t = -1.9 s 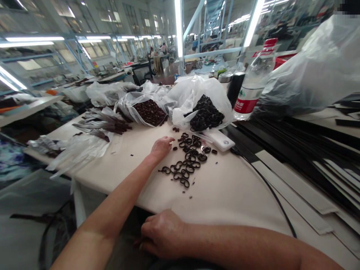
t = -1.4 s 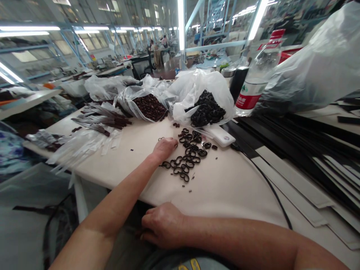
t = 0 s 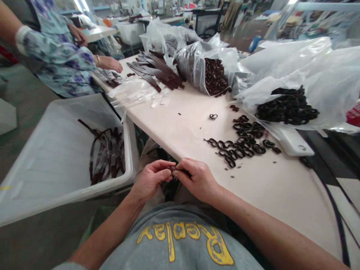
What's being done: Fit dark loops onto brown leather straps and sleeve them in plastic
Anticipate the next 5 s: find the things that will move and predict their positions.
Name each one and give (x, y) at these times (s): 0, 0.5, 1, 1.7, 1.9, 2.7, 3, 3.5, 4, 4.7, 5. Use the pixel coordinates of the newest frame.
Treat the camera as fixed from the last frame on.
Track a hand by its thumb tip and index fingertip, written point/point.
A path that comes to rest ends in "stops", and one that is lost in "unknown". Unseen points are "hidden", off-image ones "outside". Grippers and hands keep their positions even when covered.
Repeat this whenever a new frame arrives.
brown leather strap: (175, 170) (172, 169) (169, 170) (165, 169) (165, 171) (160, 170) (160, 172) (150, 164) (156, 170) (69, 160) (97, 151)
small dark loop: (171, 170) (167, 167) (162, 166) (158, 165) hidden hidden hidden hidden hidden hidden hidden
clear plastic sleeve: hidden hidden hidden hidden hidden (166, 174) (167, 177) (159, 172) (149, 165) (46, 137) (90, 143)
left hand: (172, 172)/(172, 165) (165, 167)/(165, 163) (164, 166)/(162, 163) (161, 166)/(160, 161) (165, 171)/(165, 166) (146, 162)/(150, 159) (150, 164)/(156, 160) (146, 159)/(156, 157) (143, 159)/(149, 154) (44, 127)/(52, 121) (95, 152)/(86, 146)
right hand: (175, 171)/(177, 176) (172, 174)/(178, 174) (169, 179)/(175, 178) (169, 180)/(175, 178) (170, 180)/(176, 182) (168, 179)/(173, 184) (170, 180)/(175, 187) (166, 182)/(166, 182) (166, 187)/(173, 193) (168, 192)/(170, 195) (170, 194)/(170, 198)

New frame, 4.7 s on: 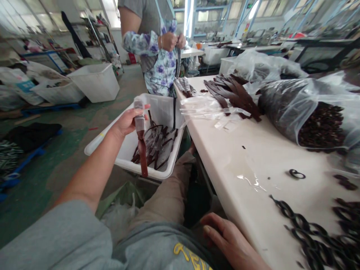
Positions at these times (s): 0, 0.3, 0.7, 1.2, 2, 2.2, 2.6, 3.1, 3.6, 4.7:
brown leather strap: (141, 141) (154, 142) hidden hidden hidden hidden hidden hidden hidden hidden
clear plastic sleeve: (139, 120) (154, 134) hidden hidden hidden hidden hidden hidden hidden hidden
brown leather strap: hidden hidden hidden hidden hidden hidden hidden hidden (241, 100) (263, 114)
brown leather strap: hidden hidden hidden hidden hidden hidden hidden hidden (249, 93) (277, 104)
left hand: (144, 114)/(147, 111) (154, 143)/(150, 134) (192, 150)/(193, 140) (240, 163)/(238, 152) unknown
right hand: (202, 226)/(199, 229) (204, 230)/(199, 232) (211, 237)/(205, 229) (287, 236)/(252, 218) unknown

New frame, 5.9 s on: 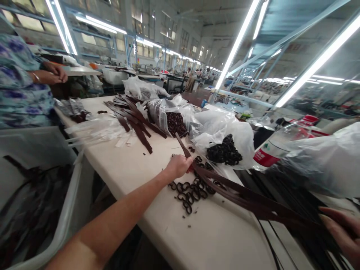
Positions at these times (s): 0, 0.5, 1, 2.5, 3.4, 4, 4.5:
brown leather strap: (247, 204) (190, 184) (178, 199) (205, 218) (233, 220) (243, 216) (241, 220)
brown leather strap: (247, 191) (252, 184) stops
left hand: (193, 158)/(191, 170) (181, 173)/(183, 178) (169, 195)/(167, 201) (144, 203)/(140, 214) (154, 179)/(153, 188) (189, 151)/(194, 150) (175, 148)/(176, 149)

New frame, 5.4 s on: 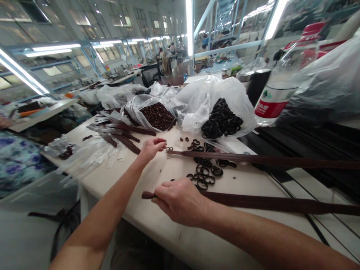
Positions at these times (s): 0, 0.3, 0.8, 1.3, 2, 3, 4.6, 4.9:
brown leather strap: (259, 202) (248, 205) (244, 215) (242, 222) (238, 220) (227, 212) (174, 232) (215, 220)
small dark loop: (165, 143) (141, 176) (136, 205) (140, 213) (143, 213) (137, 211) hidden hidden
left hand: (165, 143)/(166, 143) (141, 178)/(142, 174) (133, 212)/(135, 198) (141, 219)/(144, 205) (140, 216)/(143, 208) (136, 215)/(137, 206) (101, 262)/(132, 224) (140, 237)/(148, 229)
right hand: (154, 199)/(162, 200) (158, 181)/(166, 186) (149, 210)/(158, 210) (147, 216)/(146, 215) (148, 217)/(156, 213) (149, 220)/(159, 211) (189, 229)/(203, 231) (235, 203)/(242, 194)

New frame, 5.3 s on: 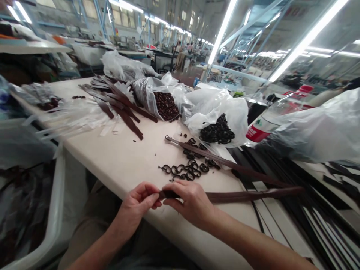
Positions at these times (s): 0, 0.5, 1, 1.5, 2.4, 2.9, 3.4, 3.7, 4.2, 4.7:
brown leather strap: (233, 197) (233, 194) (218, 193) (210, 193) (175, 193) (183, 195) (191, 197) (197, 199) (165, 238) (165, 243)
clear plastic sleeve: hidden hidden hidden hidden hidden (80, 125) (86, 134) (65, 169) (74, 216) (81, 200)
left hand: (160, 194)/(157, 194) (159, 191)/(155, 192) (134, 159)/(135, 164) (107, 133)/(107, 133) (131, 164)/(134, 150) (62, 143)/(60, 144) (69, 154)/(75, 160) (79, 181)/(91, 186) (118, 223)/(129, 225) (133, 240)/(137, 233)
right hand: (165, 200)/(164, 191) (165, 197)/(166, 194) (169, 192)/(167, 196) stops

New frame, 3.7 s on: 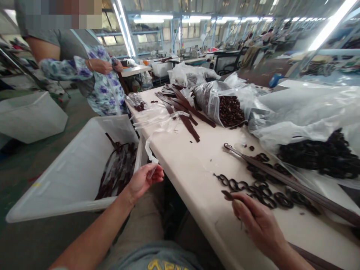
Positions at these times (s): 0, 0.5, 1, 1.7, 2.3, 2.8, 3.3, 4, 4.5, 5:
brown leather strap: (276, 238) (229, 256) (228, 261) (229, 262) (216, 267) (219, 268) (221, 268) (214, 260) (210, 257) (209, 253)
clear plastic sleeve: (150, 152) (154, 188) (158, 178) (158, 194) (146, 184) (144, 185) (141, 183) (151, 188) stops
left hand: (156, 163)/(161, 170) (182, 210)/(188, 218) (192, 233)/(193, 230) (182, 211)/(184, 212) (162, 183)/(163, 186) (165, 186)/(167, 188) (164, 185)/(166, 188) (170, 194)/(174, 199) (170, 195)/(173, 191) (163, 186)/(168, 191)
right hand: (233, 199)/(226, 198) (181, 189)/(179, 207) (179, 197)/(186, 198) (183, 190)/(181, 196) (169, 211)/(173, 226) (171, 207)/(174, 221) (174, 205)/(178, 219) (170, 209)/(177, 224) (168, 217)/(174, 232) (171, 209)/(177, 225)

